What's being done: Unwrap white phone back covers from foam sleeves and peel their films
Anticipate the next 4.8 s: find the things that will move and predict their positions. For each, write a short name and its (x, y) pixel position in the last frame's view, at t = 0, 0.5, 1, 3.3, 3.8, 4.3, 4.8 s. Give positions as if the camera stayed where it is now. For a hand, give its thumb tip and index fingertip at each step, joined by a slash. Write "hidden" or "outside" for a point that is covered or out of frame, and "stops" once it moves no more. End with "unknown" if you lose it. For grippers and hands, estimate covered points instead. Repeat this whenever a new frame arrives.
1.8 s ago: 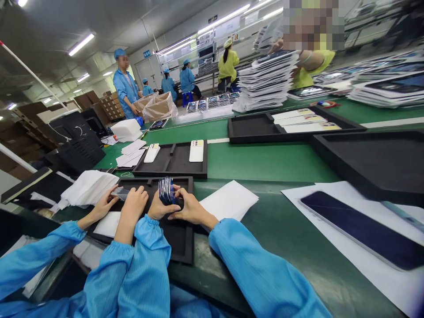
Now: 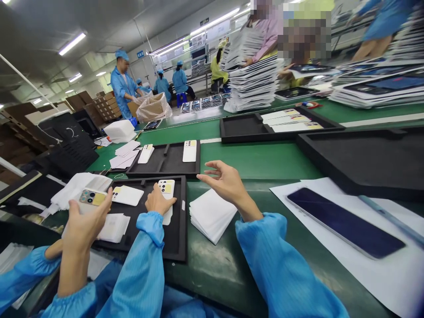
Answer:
white phone back cover: hidden (171, 197) (165, 193) (227, 160) (235, 160) (260, 172) (231, 183)
white foam sleeve: (212, 213) (212, 213) (212, 213) (235, 206) (238, 206) (213, 173) (215, 184)
right hand: (197, 175)/(204, 167) (197, 176)/(203, 168) (196, 176)/(201, 167) (212, 162)/(217, 149) (221, 161)/(223, 145) (258, 158)/(243, 148) (216, 191)/(212, 174)

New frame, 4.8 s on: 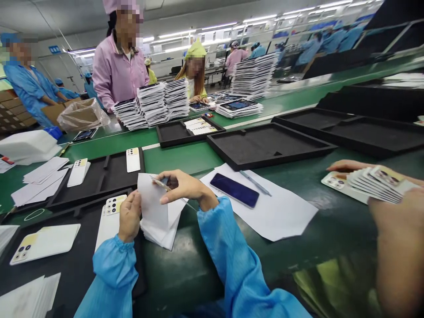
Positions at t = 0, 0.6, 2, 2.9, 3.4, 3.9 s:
white phone back cover: (171, 192) (162, 195) (176, 177) (157, 205) (164, 204) (161, 208)
white foam sleeve: (153, 201) (144, 208) (137, 171) (133, 213) (134, 216) (133, 211)
left hand: (142, 194)/(144, 187) (134, 194)/(136, 197) (137, 197)/(138, 200) (131, 206)/(141, 213) (138, 216)/(143, 210) (141, 205)/(138, 207)
right hand: (158, 206)/(154, 186) (159, 215)/(151, 193) (168, 175)/(168, 159) (147, 227)/(147, 201) (157, 221)/(152, 200) (155, 224)/(150, 201)

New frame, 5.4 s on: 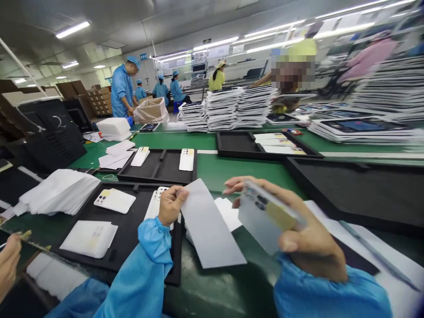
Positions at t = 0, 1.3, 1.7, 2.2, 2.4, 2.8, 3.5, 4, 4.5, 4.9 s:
white phone back cover: (266, 216) (324, 194) (300, 194) (286, 194) (281, 197) (270, 202) (247, 207) (211, 206) (196, 189) (195, 190)
white foam sleeve: (209, 225) (202, 223) (206, 229) (208, 230) (206, 230) (209, 235) (208, 232) (204, 222) (195, 208) (196, 204)
left hand: (189, 190)/(187, 194) (203, 218)/(203, 216) (210, 226)/(208, 224) (209, 229)/(209, 227) (208, 226)/(208, 224) (208, 228)/(208, 227) (206, 222)/(205, 222) (199, 205)/(200, 207) (187, 190)/(189, 190) (182, 187)/(188, 190)
right hand: (279, 241)/(238, 189) outside/(303, 157) (384, 231)/(281, 141) (288, 209)/(266, 142) (340, 235)/(258, 148) (320, 235)/(250, 154) (313, 241)/(234, 174) (230, 230)/(203, 181) (206, 199)/(207, 197) (207, 192)/(208, 194)

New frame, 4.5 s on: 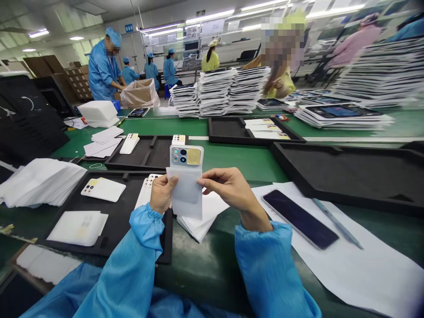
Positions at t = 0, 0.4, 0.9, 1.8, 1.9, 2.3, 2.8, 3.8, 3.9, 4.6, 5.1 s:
white foam sleeve: (185, 193) (187, 190) (185, 190) (190, 194) (190, 193) (188, 190) (191, 189) (189, 185) (188, 184) (181, 178) (183, 183)
left hand: (177, 176)/(179, 176) (172, 174)/(179, 177) (170, 170)/(177, 174) (175, 172)/(179, 175) (174, 172)/(178, 175) (170, 171)/(177, 174) (175, 173)/(178, 174) (170, 174)/(171, 177) (167, 173)/(169, 176) (193, 190)/(166, 160) (191, 191)/(170, 159)
right hand: (196, 184)/(198, 183) (197, 177)/(199, 180) (195, 175)/(200, 169) (199, 171)/(199, 175) (201, 171)/(200, 174) (199, 171)/(200, 175) (202, 167)/(207, 161) (205, 167)/(209, 164) (203, 168)/(208, 165) (197, 175)/(200, 147) (192, 174)/(189, 169)

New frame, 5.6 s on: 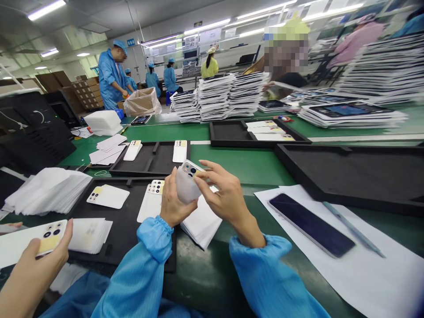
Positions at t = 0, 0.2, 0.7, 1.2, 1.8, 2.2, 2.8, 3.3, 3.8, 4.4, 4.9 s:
white phone back cover: (189, 182) (189, 182) (186, 183) (186, 185) (188, 194) (187, 195) (180, 198) (169, 196) (170, 193) (173, 194) (174, 195)
white foam sleeve: (187, 187) (187, 187) (185, 188) (185, 189) (190, 204) (188, 205) (179, 202) (162, 195) (162, 193) (164, 194) (165, 196)
left hand: (196, 198)/(175, 167) (196, 198)/(174, 167) (199, 198)/(176, 167) (200, 198)/(169, 168) (191, 193)/(186, 187) (185, 190)/(182, 191) (179, 210)/(170, 167) (169, 208)/(165, 178) (169, 204)/(158, 174) (179, 196)/(162, 169) (166, 187)/(164, 173)
right hand: (198, 179)/(194, 180) (196, 183)/(193, 186) (198, 179)/(190, 182) (198, 176)/(199, 178) (198, 180)/(193, 185) (195, 183)/(190, 188) (201, 188)/(193, 191) (197, 180)/(192, 177) (191, 188)/(192, 202) (189, 193)/(188, 207) (187, 191)/(186, 204)

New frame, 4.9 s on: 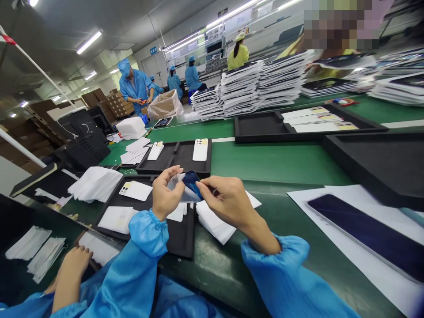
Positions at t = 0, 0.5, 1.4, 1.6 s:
white phone back cover: (189, 186) (185, 183) (173, 190) (172, 191)
white foam sleeve: (181, 188) (177, 183) (171, 187) (169, 188)
left hand: (182, 180)/(180, 168) (179, 182)/(175, 179) (164, 187)/(166, 184) (163, 188)/(167, 186)
right hand: (199, 183)/(200, 195) (192, 187)/(196, 197) (173, 200)/(174, 202) (173, 202)/(175, 207)

